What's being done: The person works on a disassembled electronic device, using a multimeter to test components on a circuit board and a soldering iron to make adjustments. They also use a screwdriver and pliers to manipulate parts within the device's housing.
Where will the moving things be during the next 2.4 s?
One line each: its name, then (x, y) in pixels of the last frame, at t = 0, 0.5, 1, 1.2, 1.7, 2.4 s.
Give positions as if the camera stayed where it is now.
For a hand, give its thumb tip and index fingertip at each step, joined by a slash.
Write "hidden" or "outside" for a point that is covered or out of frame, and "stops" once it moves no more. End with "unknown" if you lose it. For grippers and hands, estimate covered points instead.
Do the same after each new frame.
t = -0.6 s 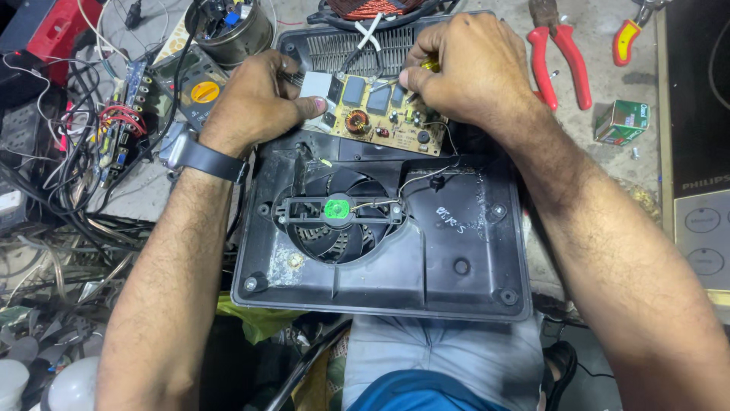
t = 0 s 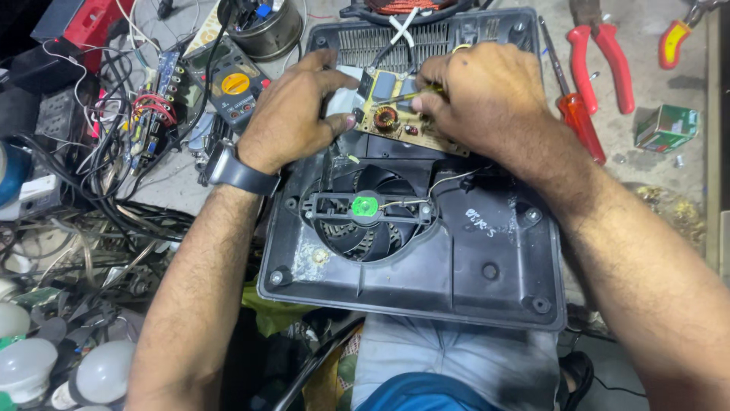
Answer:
beige circuit board with heatsink: (397, 112) (404, 111) (405, 108) (405, 111) (394, 94) (395, 81)
small yellow screwdriver: (427, 91) (431, 76) (429, 71) (422, 85) (422, 56) (446, 103)
left hand: (350, 125)/(354, 84) (338, 124)/(354, 105) (345, 123)/(359, 94) (349, 133)/(366, 83) (355, 83)/outside (355, 43)/(368, 36)
right hand: (411, 105)/(426, 87) (419, 86)/(437, 67) (425, 81)/(443, 62) (422, 94)/(439, 77) (445, 72)/(439, 54) (416, 114)/(430, 102)

